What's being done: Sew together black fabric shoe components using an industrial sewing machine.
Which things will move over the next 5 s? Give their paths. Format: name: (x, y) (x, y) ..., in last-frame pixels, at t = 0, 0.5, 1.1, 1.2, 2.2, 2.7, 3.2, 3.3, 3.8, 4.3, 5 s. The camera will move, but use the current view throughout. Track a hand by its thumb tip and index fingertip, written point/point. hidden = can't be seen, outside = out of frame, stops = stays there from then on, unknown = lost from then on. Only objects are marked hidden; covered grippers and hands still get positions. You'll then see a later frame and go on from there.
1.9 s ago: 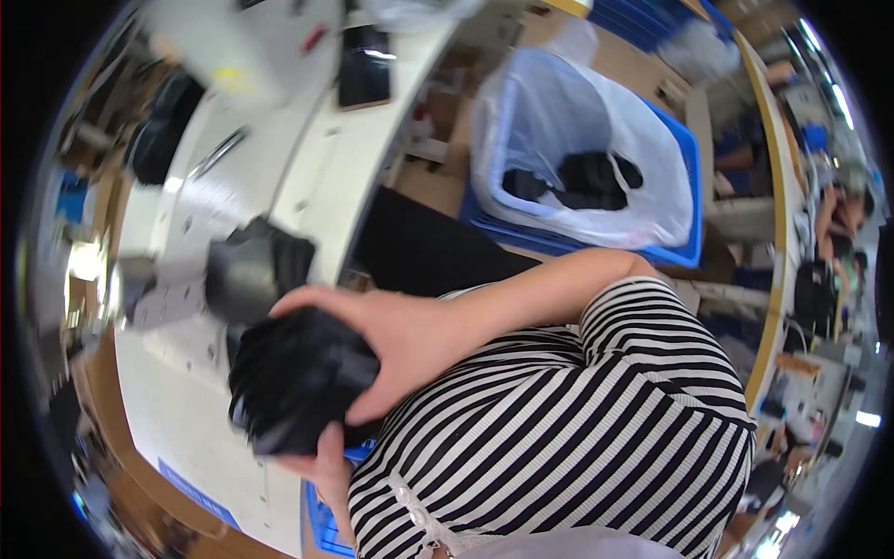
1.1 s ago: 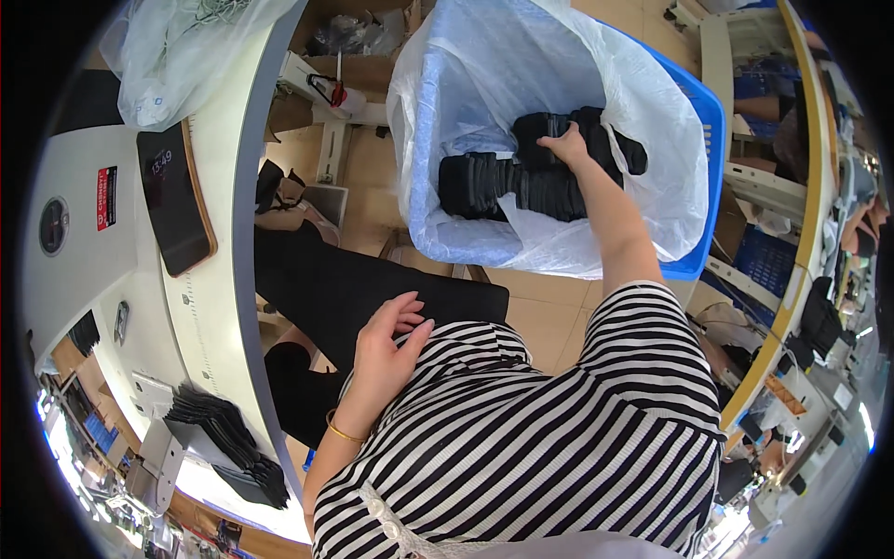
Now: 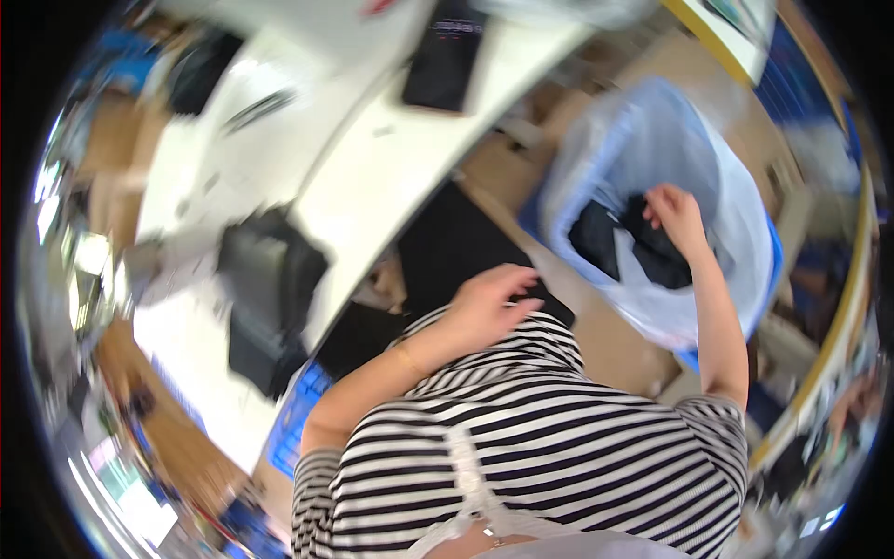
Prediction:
dark fabric shoe lining piece: (261, 356) (261, 356) (262, 346) (262, 343) (182, 386) (184, 374) (185, 378) (184, 378) (167, 378) (165, 366) (153, 345)
black leather shoe piece: (254, 273) (254, 273) (260, 284) (258, 283) (191, 343) hidden hidden hidden hidden (217, 382) (199, 371)
left hand: (535, 306)/(536, 275) (225, 339)/(204, 330) (254, 329)/(232, 320) (253, 329)/(231, 321) (174, 358)/(163, 365) (178, 349)/(168, 353) (177, 347)/(168, 343) (179, 346)/(168, 343) (152, 350)/(144, 346) (145, 323)/(142, 316) (134, 285)/(131, 276)
right hand: (651, 194)/(647, 202) (249, 243)/(246, 206) (250, 228)/(235, 225) (250, 227)/(234, 225) (186, 353)/(171, 347) (186, 344)/(180, 332) (182, 342)/(175, 334) (182, 342)/(173, 334) (191, 349)/(182, 340) (185, 341)/(187, 335) (159, 309)/(168, 311)

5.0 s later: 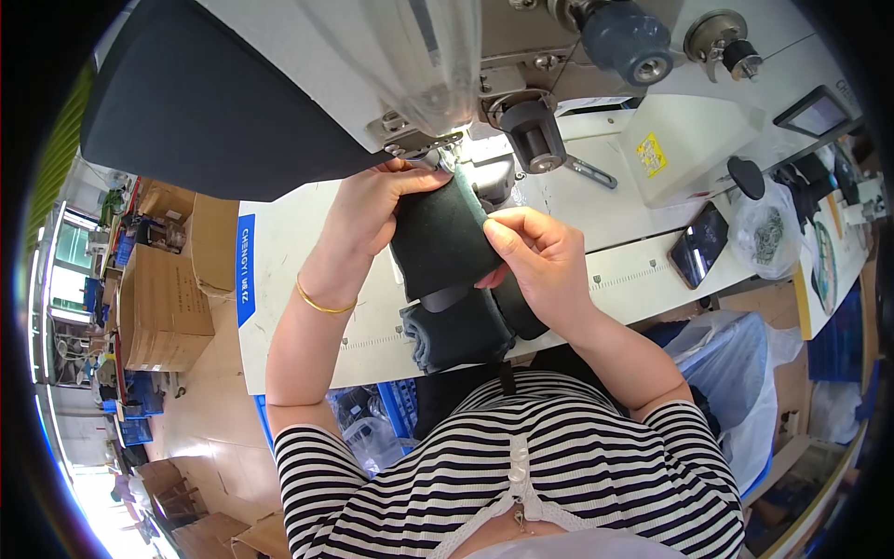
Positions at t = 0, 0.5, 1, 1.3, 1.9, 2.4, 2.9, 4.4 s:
dark fabric shoe lining piece: (441, 239) (442, 239) (438, 236) (438, 234) (438, 229) (426, 215) (421, 202) (445, 192)
black leather shoe piece: (444, 298) (444, 296) (437, 291) (443, 288) (438, 285) (427, 264) (419, 243) hidden
left hand: (436, 172)/(431, 161) (432, 176)/(429, 163) (434, 165)/(429, 151) (434, 174)/(435, 163) (434, 177)/(432, 162) (418, 162)/(420, 133) (409, 140)/(406, 116) (446, 231)/(462, 212)
right hand: (490, 227)/(478, 233) (489, 230)/(476, 232) (485, 225)/(472, 227) (486, 237)/(474, 238) (485, 246)/(470, 245) (476, 222)/(464, 222) (466, 204)/(452, 205) (481, 214)/(478, 232)

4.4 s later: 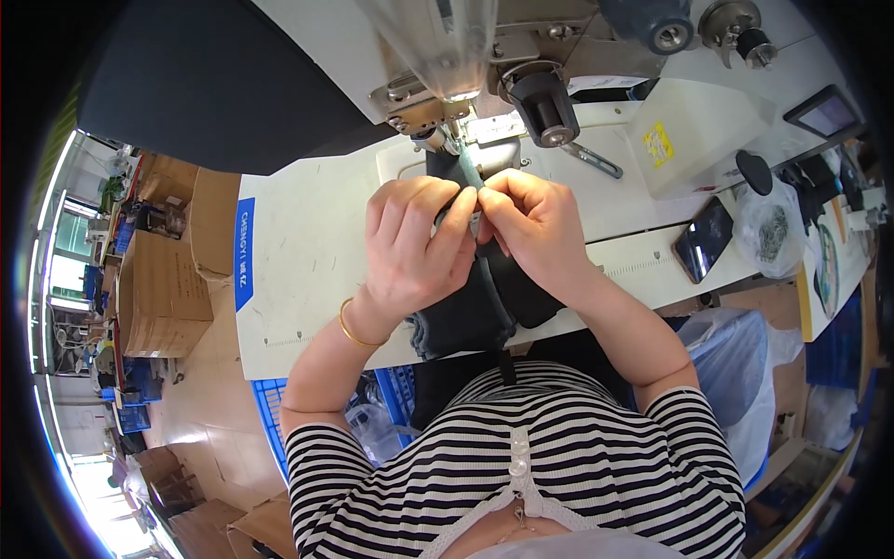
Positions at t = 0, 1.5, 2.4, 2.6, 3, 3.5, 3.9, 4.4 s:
dark fabric shoe lining piece: (450, 168) (448, 168) (352, 227) (343, 236) (344, 245) stops
dark fabric shoe lining piece: (461, 316) (461, 316) (461, 316) (461, 316) (479, 308) (484, 302) (484, 285) (485, 285)
black leather shoe piece: (521, 288) (521, 288) (521, 288) (521, 288) (503, 274) (495, 265) (517, 268) hidden
left hand: (449, 212)/(465, 193) (429, 161)/(438, 148) (342, 242)/(346, 211) (361, 271)/(360, 239) (477, 282)/(469, 265) (463, 279)/(462, 269) (469, 260)/(461, 253) (475, 261)/(469, 248)
right hand: (485, 196)/(481, 214) (466, 209)/(456, 223) (525, 248)/(544, 205) (529, 245)/(542, 210) (548, 231)/(549, 222) (523, 246)/(516, 229) (507, 261)/(498, 245) (504, 259)/(500, 248)

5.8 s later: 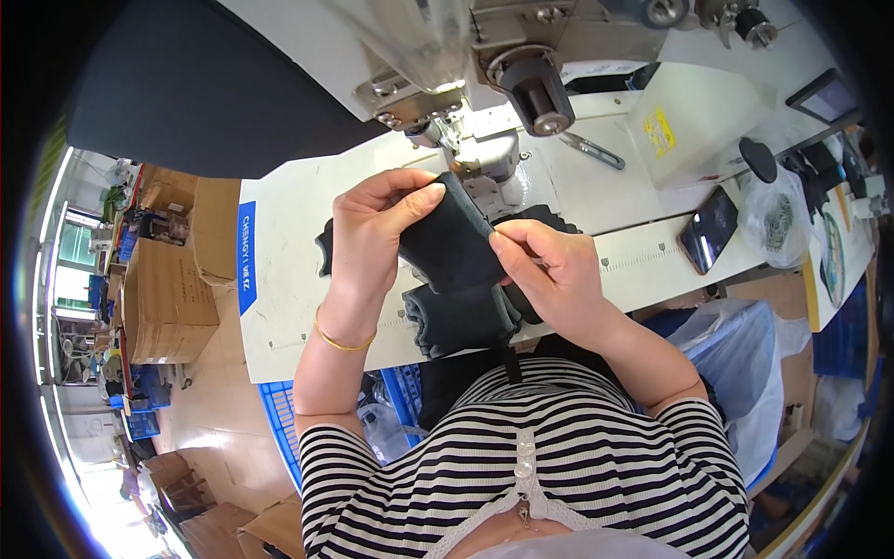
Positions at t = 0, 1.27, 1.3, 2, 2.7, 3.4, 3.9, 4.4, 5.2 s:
dark fabric shoe lining piece: (448, 238) (431, 216) (431, 216) (436, 208) (425, 183) (444, 185) (432, 166) (430, 167) (442, 168)
black leather shoe piece: hidden hidden hidden (444, 263) (427, 230) hidden hidden hidden hidden
left hand: (435, 192)/(432, 177) (439, 149)/(436, 135) (440, 149)/(438, 135) (434, 157)/(430, 143) (408, 132)/(408, 96) (460, 211)/(432, 160) (448, 206)/(455, 190) (449, 212)/(467, 198) (452, 217)/(468, 194)
right hand: (499, 242)/(494, 240) (485, 207)/(471, 215) (484, 207)/(470, 215) (488, 220)/(474, 225) (471, 182)/(456, 186) (478, 203)/(473, 185) (485, 197)/(480, 204) (489, 195)/(483, 214) (487, 195)/(484, 215)

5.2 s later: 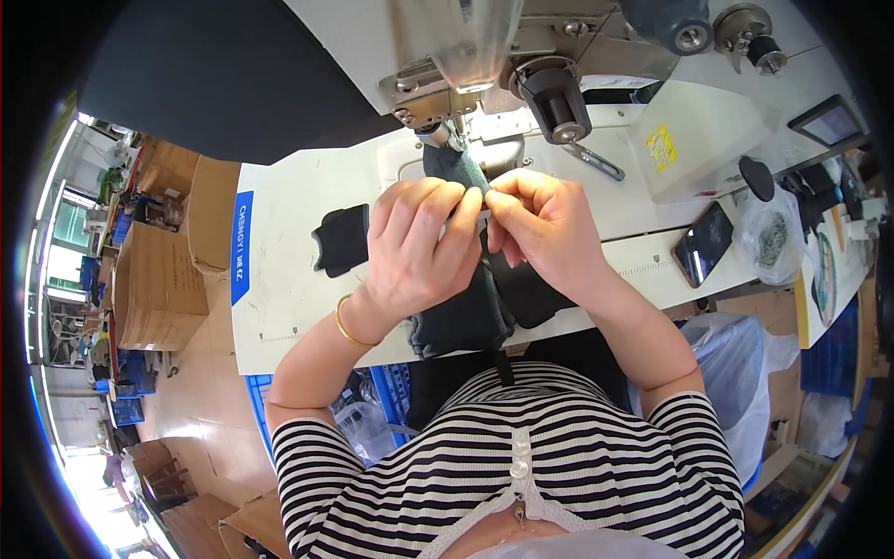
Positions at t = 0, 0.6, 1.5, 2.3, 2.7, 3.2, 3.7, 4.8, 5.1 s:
dark fabric shoe lining piece: (450, 166) (447, 160) (453, 137) (447, 156) (379, 172) (335, 234) stops
dark fabric shoe lining piece: (460, 319) (460, 319) (460, 319) (460, 319) (460, 319) (460, 319) (469, 309) (483, 290) (486, 282)
black leather shoe piece: (524, 292) (524, 292) (524, 292) (524, 292) (524, 292) (499, 276) (516, 272) (517, 276) hidden
left hand: (454, 216)/(472, 194) (441, 200)/(459, 187) (439, 156)/(443, 147) (441, 165)/(442, 152) (368, 180)/(374, 143) (455, 274)/(443, 243) (465, 281)/(458, 271) (457, 263)/(457, 260) (462, 253)/(461, 249)
right hand: (491, 196)/(486, 216) (481, 186)/(472, 207) (463, 218)/(453, 232) (469, 232)/(459, 243) (528, 249)/(549, 205) (536, 238)/(541, 215) (561, 226)/(563, 210) (509, 256)/(497, 242) (505, 257)/(503, 239)

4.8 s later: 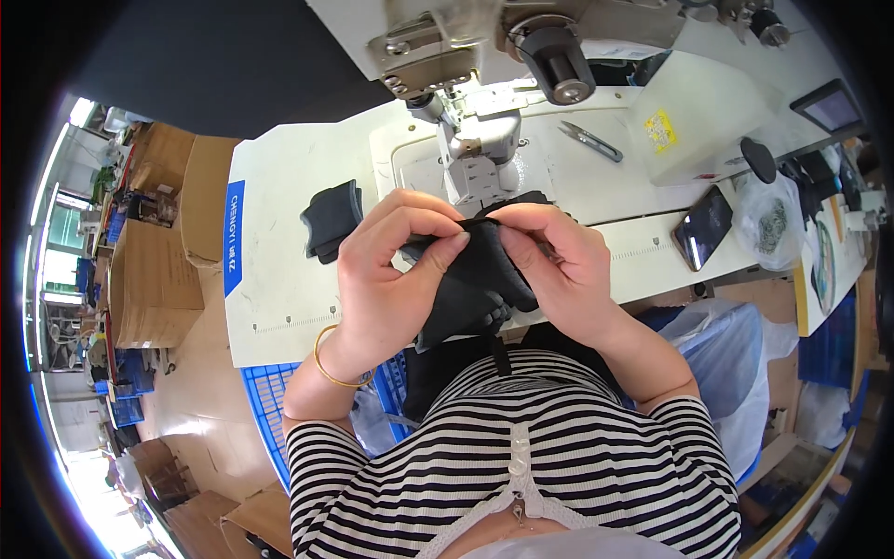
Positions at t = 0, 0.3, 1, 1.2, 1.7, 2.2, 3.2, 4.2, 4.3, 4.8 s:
dark fabric shoe lining piece: (482, 266) (484, 258) (483, 246) (471, 232) (463, 221) (453, 211) (444, 195) (437, 184) (437, 182) (431, 172)
black leather shoe piece: (520, 245) hidden hidden hidden hidden hidden (445, 256) (442, 245) (441, 244) (434, 226)
left hand: (454, 243)/(453, 238) (458, 233)/(458, 227) (469, 219)/(466, 211) (438, 197)/(435, 187) (441, 177)/(441, 165) (441, 161)/(440, 155) (440, 133)/(439, 121) (436, 138)/(435, 117) (439, 137)/(438, 116) (427, 121)/(434, 108)
right hand: (508, 234)/(495, 220) (503, 236)/(501, 218) (499, 234)/(497, 217) (499, 245)/(499, 226) (500, 230)/(496, 221) (492, 218)/(489, 216) (491, 182)/(482, 188) (487, 201)/(471, 205) (487, 202)/(471, 206) (480, 184)/(467, 189)

